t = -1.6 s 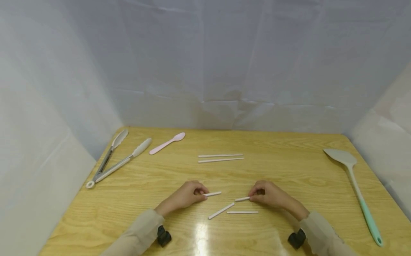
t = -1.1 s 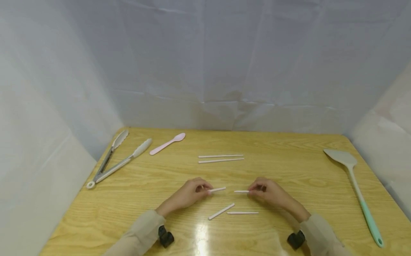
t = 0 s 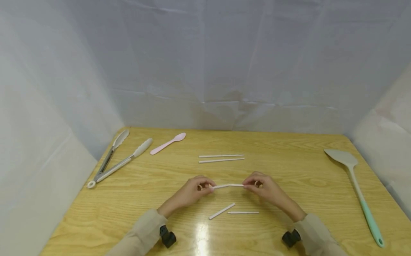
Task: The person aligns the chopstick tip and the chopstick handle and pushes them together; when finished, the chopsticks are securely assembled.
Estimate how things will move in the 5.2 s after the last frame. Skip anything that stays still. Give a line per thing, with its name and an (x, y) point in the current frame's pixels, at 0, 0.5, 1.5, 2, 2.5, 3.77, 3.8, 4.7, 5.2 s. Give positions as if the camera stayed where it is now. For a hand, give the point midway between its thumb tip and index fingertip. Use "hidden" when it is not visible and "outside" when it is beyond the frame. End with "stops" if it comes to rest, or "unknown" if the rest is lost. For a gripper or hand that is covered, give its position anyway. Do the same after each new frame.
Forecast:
pale pink chopstick handle: (216, 187) (214, 186) (214, 178) (215, 178) (215, 177) (212, 177) stops
pale pink chopstick tip: (243, 186) (243, 184) (244, 179) (244, 179) (244, 179) (241, 178) (241, 178) (240, 174) (240, 174)
left hand: (210, 186) (210, 185) (210, 177) (210, 178) (211, 177) (209, 177) (209, 177) (204, 175) (201, 176)
right hand: (237, 184) (238, 183) (237, 178) (237, 178) (236, 178) (234, 177) (234, 177) (239, 173) (237, 173)

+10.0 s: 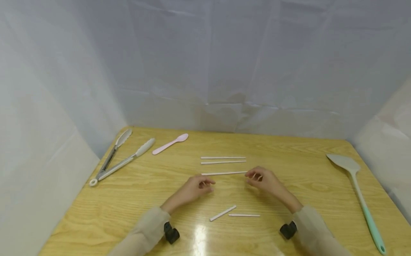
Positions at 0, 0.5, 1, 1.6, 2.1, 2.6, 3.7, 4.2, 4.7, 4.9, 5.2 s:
pale pink chopstick handle: (223, 213) (223, 213) (223, 213) (223, 212) (223, 210) (224, 208) (224, 194) (223, 189) (221, 185) stops
pale pink chopstick tip: (245, 215) (245, 215) (245, 215) (243, 215) (243, 214) (243, 214) (250, 192) (251, 190) (250, 184) stops
left hand: (209, 184) (217, 199) (220, 208) (219, 209) (219, 209) (218, 206) (219, 193) (217, 189) (217, 185) stops
right hand: (240, 177) (236, 198) (235, 210) (235, 212) (236, 212) (236, 211) (242, 191) (243, 189) (241, 184) stops

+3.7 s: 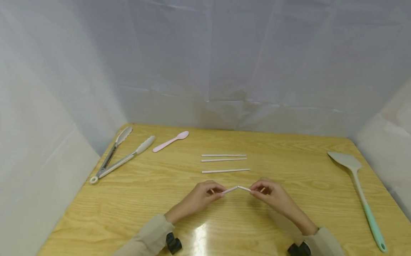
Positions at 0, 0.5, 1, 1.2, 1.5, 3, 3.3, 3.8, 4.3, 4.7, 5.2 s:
pale pink chopstick handle: (225, 192) (223, 187) (221, 183) (222, 183) (222, 182) (222, 182) (221, 181) (218, 183) (214, 182) stops
pale pink chopstick tip: (250, 191) (251, 188) (251, 182) (250, 183) (249, 182) (250, 184) (249, 182) (248, 180) (245, 179) (243, 178) (242, 176)
left hand: (220, 191) (217, 187) (217, 183) (218, 182) (219, 181) (220, 182) (216, 179) (208, 182) (203, 181) stops
right hand: (243, 189) (243, 187) (242, 182) (240, 182) (239, 182) (241, 183) (242, 181) (245, 179) (243, 177) stops

